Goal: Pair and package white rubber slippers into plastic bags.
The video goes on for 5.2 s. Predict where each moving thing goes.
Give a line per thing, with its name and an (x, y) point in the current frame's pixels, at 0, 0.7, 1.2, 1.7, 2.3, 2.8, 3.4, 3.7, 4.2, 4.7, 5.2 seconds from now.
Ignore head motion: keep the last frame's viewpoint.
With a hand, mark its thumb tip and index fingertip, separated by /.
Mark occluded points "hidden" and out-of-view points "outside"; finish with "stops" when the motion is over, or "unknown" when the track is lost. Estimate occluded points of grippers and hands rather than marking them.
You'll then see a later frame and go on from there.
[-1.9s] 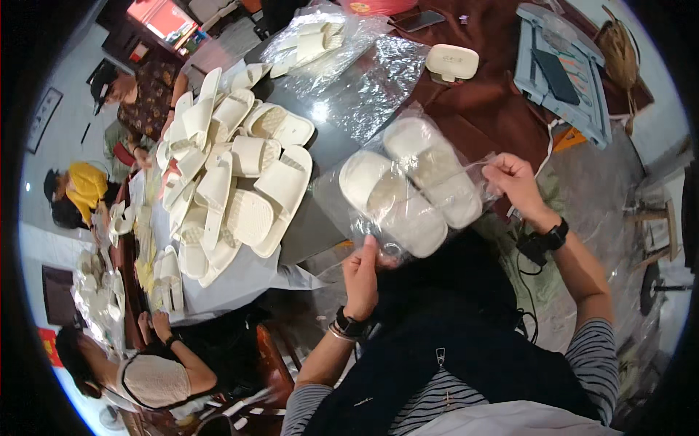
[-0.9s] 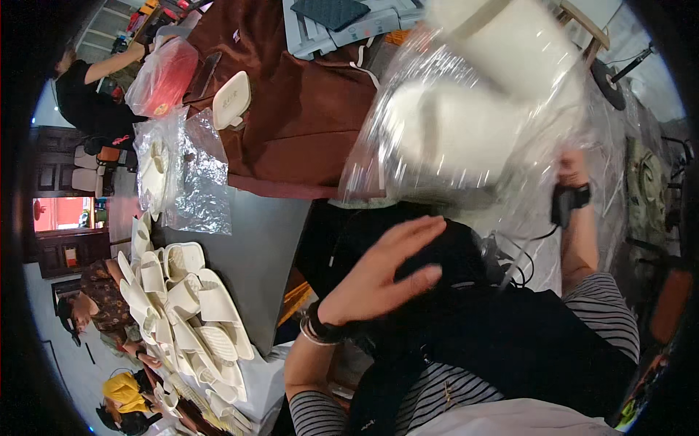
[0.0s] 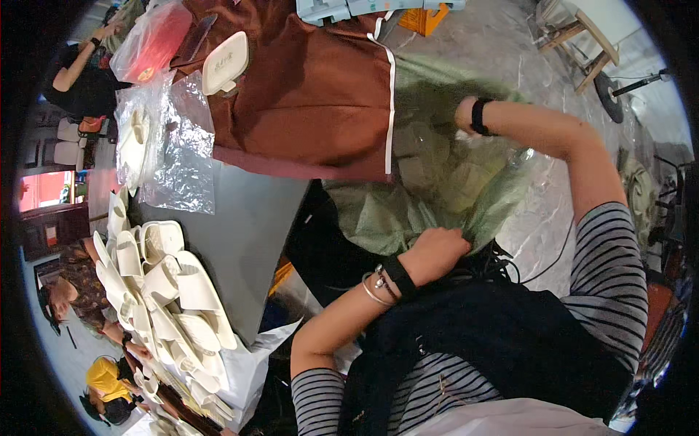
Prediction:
green woven sack: (437, 169) (425, 171) (406, 205) stops
clear plastic bag: (178, 150) (178, 150) (178, 150) (227, 194) (231, 199) (208, 216) (201, 249) (179, 245) (185, 263) (156, 235) (156, 235)
white rubber slipper: (178, 343) (178, 343) (178, 343) (178, 343) (178, 343) (178, 343) (178, 343) (180, 342) (104, 356) (131, 339) (175, 310)
left hand: (455, 254)/(458, 250) (468, 245)/(470, 232) (240, 191)/(201, 186) (307, 263)/(277, 231) (276, 269)/(244, 260) (269, 257)/(229, 249) (241, 252)/(244, 234) (250, 249)/(236, 228) (256, 251)/(232, 236) (274, 267)/(273, 248) (344, 351)/(345, 333)
right hand: (478, 140)/(477, 131) (476, 181)/(477, 175) (266, 155)/(248, 152) (311, 180)/(295, 179) (278, 174)/(251, 159) (222, 161)/(218, 159) (165, 315)/(149, 306) (174, 326)/(151, 306) (85, 314)/(85, 286) (233, 209)/(207, 190) (213, 267)/(204, 215)

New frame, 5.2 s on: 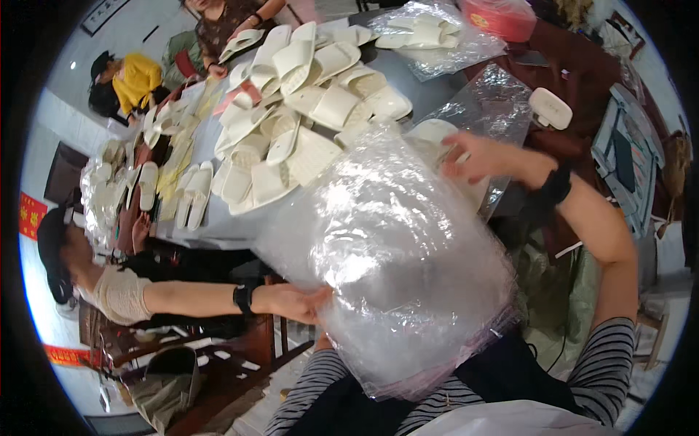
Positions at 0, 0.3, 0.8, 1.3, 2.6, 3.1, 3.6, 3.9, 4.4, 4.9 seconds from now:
clear plastic bag: (486, 114) (486, 114) (486, 114) (486, 114) (486, 114) (486, 114) (486, 114) (486, 114) (478, 128) (466, 116)
white rubber slipper: (453, 149) (492, 187) (492, 187) (492, 187) (492, 187) (473, 206) (471, 214) (472, 221) (503, 220) (551, 210)
white rubber slipper: (428, 138) (428, 138) (428, 138) (428, 138) (428, 138) (422, 158) (422, 168) (427, 171) (515, 156) (589, 176)
stack of clear plastic bags: (393, 262) (385, 257) (414, 175) (413, 98) (545, 89) (549, 95) stops
left hand: (366, 314)/(380, 304) (330, 318)/(348, 308) (306, 244)/(338, 233) (352, 88)/(352, 78) (449, 90)/(453, 82) (430, 227)/(428, 198) (452, 265)/(436, 209) (444, 255)/(422, 206) (436, 145)/(417, 110) (401, 104)/(365, 72)
right hand: (444, 166)/(449, 136) (426, 226)/(426, 186) (514, 131)/(510, 114) (543, 89)/(542, 75) (538, 84)/(540, 73) (472, 196)/(451, 134) (470, 188)/(450, 135) (460, 189)/(451, 160) (552, 196)/(542, 176) (603, 238)/(597, 215)

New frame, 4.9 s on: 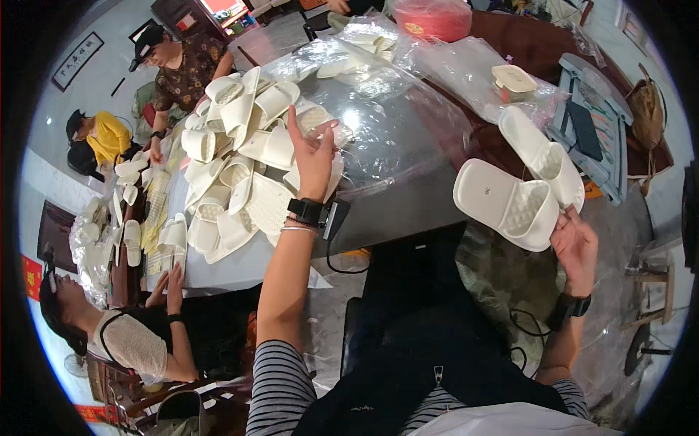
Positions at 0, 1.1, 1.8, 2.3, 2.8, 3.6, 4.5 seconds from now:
clear plastic bag: (393, 131) (411, 158) (411, 159) (412, 157) (417, 154) (431, 171) (419, 212)
white rubber slipper: (506, 204) (482, 255) (476, 278) (468, 258) (436, 218) (378, 155) (396, 209)
white rubber slipper: (543, 158) (510, 202) (495, 216) (497, 202) (475, 179) (429, 130) (446, 196)
left hand: (336, 132)/(298, 108) (398, 224)/(406, 213) (396, 232)/(414, 193) (401, 235)/(412, 189) (412, 238)/(439, 199) (418, 274)/(451, 238) (352, 263)/(363, 276)
right hand: (573, 218)/(563, 195) (561, 245)/(543, 222) (559, 249)/(539, 230) (560, 251)/(534, 222) (533, 240)/(495, 201) (425, 176)/(418, 156) (489, 230)/(493, 233)

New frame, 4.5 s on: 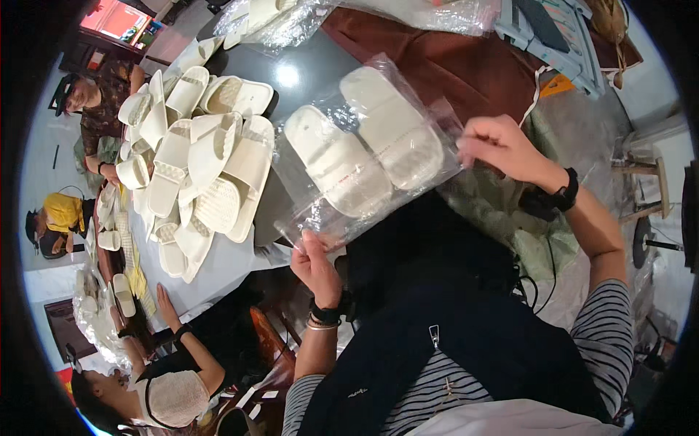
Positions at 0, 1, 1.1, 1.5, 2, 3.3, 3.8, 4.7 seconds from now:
green woven sack: (513, 223) (513, 223) (513, 223) (491, 200) (494, 202) (503, 200) stops
clear plastic bag: (369, 153) (439, 154) (543, 154) (529, 194) (492, 162) hidden hidden hidden
white rubber slipper: (336, 161) (411, 205) (509, 156) (530, 192) hidden hidden hidden hidden
white rubber slipper: (391, 128) (471, 102) (604, 154) hidden hidden hidden hidden hidden
stack of clear plastic bags: (437, 13) (437, 13) (437, 13) (437, 13) (437, 13) (437, 13) outside (426, 10)
clear plastic bag: hidden hidden hidden hidden hidden hidden (368, 7) (304, 17)
left hand: (315, 233)/(332, 242) (432, 260)/(436, 230) (459, 234)/(475, 200) (481, 228)/(478, 222) (478, 246)/(481, 242) (459, 117)/(458, 93) (364, 32)/(338, 41) (249, 59)/(250, 60)
right hand: (457, 152)/(462, 154) (514, 215)/(507, 198) (584, 211)/(582, 198) (557, 203)/(552, 185) (524, 153)/(518, 142) (404, 1)/outside (384, 30)/(375, 13) (402, 0)/outside

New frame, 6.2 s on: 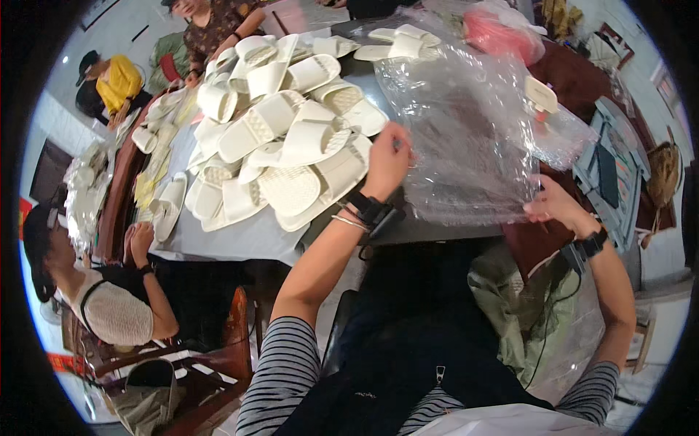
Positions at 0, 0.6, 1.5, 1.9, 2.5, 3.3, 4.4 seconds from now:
clear plastic bag: (464, 136) (445, 192) (437, 179) (456, 173) (475, 214) stops
white rubber slipper: (300, 140) (295, 149) (276, 162) (279, 160) (498, 185) (492, 180) (486, 173)
white rubber slipper: (260, 125) (260, 125) (236, 136) (259, 129) (453, 166) (451, 167) (468, 131)
left hand: (404, 145)/(400, 135) (434, 203)/(411, 152) (427, 188)/(425, 165) (427, 189)/(424, 174) (416, 195)/(398, 147) (447, 193)/(419, 139) (432, 164)/(452, 146)
right hand: (527, 207)/(526, 180) (346, 137)/(351, 118) (276, 173)/(276, 146) (283, 160)/(271, 133) (523, 175)/(509, 160) (514, 151)/(500, 144) (519, 163)/(510, 133)

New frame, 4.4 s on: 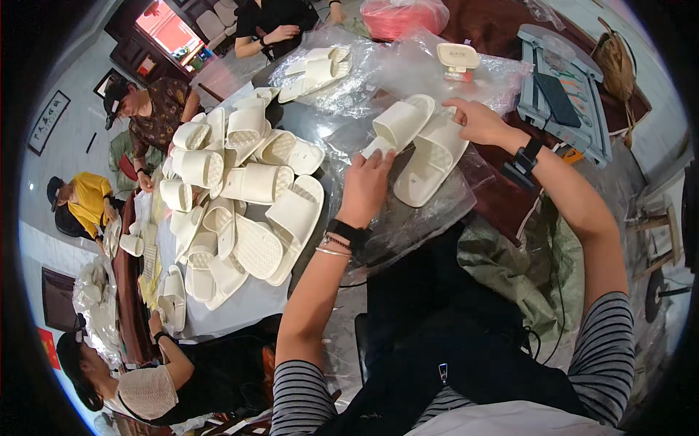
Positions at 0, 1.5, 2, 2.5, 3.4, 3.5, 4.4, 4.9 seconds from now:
clear plastic bag: (410, 196) (410, 196) (410, 196) (403, 191) (393, 192) (392, 195) (396, 172) (386, 170)
white rubber slipper: (433, 158) (447, 149) (445, 147) (418, 106) (429, 144) (429, 141) (479, 220) (488, 159)
white rubber slipper: (398, 128) (386, 162) (381, 171) (383, 146) (420, 189) (422, 185) (488, 270) (494, 207)
left hand: (378, 173)/(389, 149) (403, 187)/(427, 185) (389, 229)/(362, 193) (333, 161)/(321, 143) (326, 154)/(319, 136) (342, 152)/(335, 132) (409, 243)/(407, 212) (397, 222)/(389, 196)
right hand: (462, 133)/(442, 109) (446, 180)/(445, 135) (410, 157)/(425, 140) (399, 120)/(411, 114) (423, 164)/(418, 152) (429, 160)/(422, 150) (487, 246)/(475, 227) (491, 181)/(485, 167)

